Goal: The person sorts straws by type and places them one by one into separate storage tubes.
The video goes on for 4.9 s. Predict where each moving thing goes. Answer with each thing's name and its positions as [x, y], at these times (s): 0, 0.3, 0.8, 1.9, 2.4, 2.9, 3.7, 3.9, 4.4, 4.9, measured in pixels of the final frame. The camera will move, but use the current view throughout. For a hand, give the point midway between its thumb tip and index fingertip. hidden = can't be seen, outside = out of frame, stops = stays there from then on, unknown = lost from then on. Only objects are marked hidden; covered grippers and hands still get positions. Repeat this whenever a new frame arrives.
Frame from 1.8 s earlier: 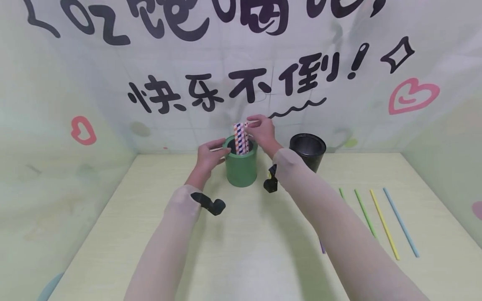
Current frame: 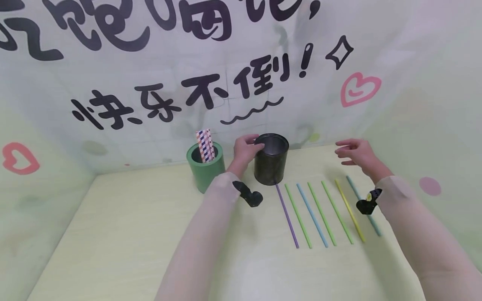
blue straw: [363, 204] [363, 204] [363, 204] [361, 203] [363, 200] [364, 178] [319, 141] [308, 133] [287, 115] [276, 122]
right hand: [329, 147] [338, 159] [345, 174] [341, 179] [346, 177] [348, 155] [307, 111] [297, 102] [279, 85] [267, 99]

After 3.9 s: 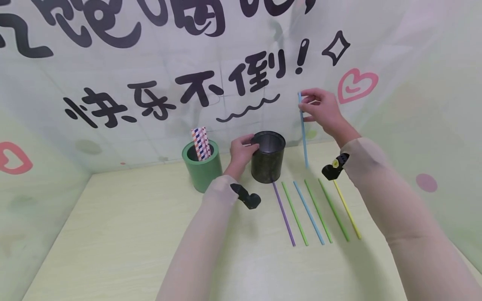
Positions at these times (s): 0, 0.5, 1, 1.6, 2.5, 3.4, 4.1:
blue straw: [304, 130] [282, 112] [272, 119] [266, 134] [261, 136] stops
right hand: [293, 99] [275, 82] [262, 97] [257, 121] [254, 129] [281, 126] [317, 154]

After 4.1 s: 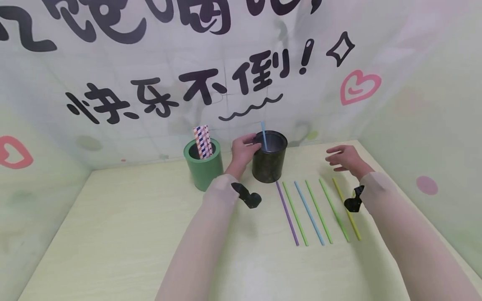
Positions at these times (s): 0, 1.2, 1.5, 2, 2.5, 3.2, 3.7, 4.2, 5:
yellow straw: [346, 209] [346, 207] [347, 207] [350, 205] [345, 183] [317, 147] [299, 118] [282, 106] [273, 131]
right hand: [319, 154] [325, 181] [327, 180] [328, 179] [326, 154] [299, 115] [285, 84] [274, 73] [263, 114]

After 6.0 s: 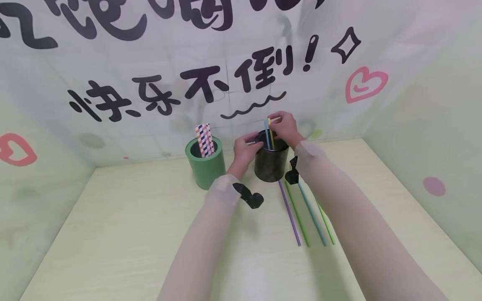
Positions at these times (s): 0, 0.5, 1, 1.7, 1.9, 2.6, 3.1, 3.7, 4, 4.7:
green straw: [348, 217] [348, 217] [348, 217] [348, 217] [348, 217] [344, 210] [344, 210] [344, 193] [341, 179] [321, 138]
right hand: [262, 122] [267, 121] [288, 132] [316, 168] [318, 175] [317, 181] [319, 181] [323, 164] [321, 149] [306, 105]

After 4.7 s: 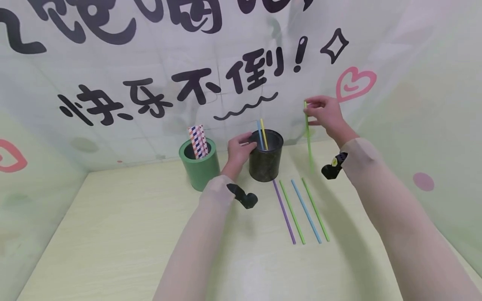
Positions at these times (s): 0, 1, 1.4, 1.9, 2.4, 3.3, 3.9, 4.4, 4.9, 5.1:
green straw: [309, 138] [278, 116] [276, 126] [268, 133] [266, 134] stops
right hand: [297, 106] [272, 87] [266, 106] [258, 118] [256, 122] [277, 125] [294, 161] [297, 178] stops

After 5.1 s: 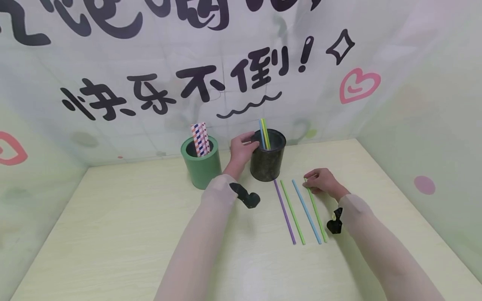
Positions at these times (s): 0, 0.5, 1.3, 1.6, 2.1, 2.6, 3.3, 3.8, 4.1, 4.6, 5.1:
green straw: [317, 211] [318, 208] [307, 163] [301, 138] [287, 107] [279, 107] [278, 122] [271, 131] [269, 133] stops
right hand: [297, 181] [298, 178] [293, 129] [289, 106] [280, 72] [271, 75] [269, 100] [262, 117] [260, 120] [259, 121] [270, 121]

